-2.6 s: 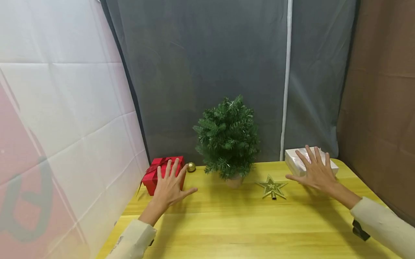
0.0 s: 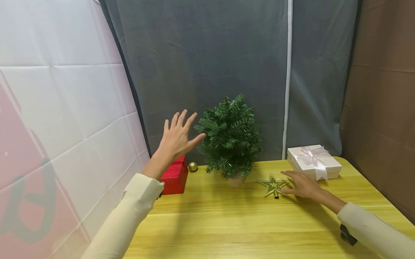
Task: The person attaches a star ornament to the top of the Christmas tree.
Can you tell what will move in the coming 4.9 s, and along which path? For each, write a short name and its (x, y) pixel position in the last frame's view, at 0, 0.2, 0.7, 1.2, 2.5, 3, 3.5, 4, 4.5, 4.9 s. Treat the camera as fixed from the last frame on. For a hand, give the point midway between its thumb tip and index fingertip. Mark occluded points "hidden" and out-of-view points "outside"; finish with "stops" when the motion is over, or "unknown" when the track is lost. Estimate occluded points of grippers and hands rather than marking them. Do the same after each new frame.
gold star tree topper: (274, 186) (274, 186) (274, 186) (273, 184) (270, 188) (273, 184) (278, 173) (282, 158) (287, 143) (291, 128)
right hand: (271, 180) (270, 182) (269, 185) (269, 187) (270, 182) (273, 179) (278, 168) (283, 155) (288, 140) (292, 126)

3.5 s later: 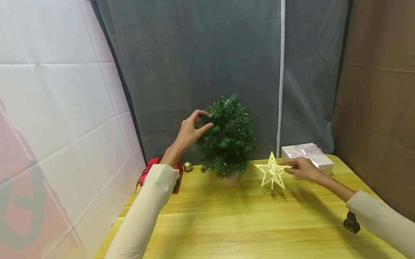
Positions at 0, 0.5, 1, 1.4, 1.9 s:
gold star tree topper: (272, 171) (276, 156) (281, 142) (285, 127) (280, 107)
right hand: (272, 167) (277, 154) (282, 138) (286, 124) (283, 105)

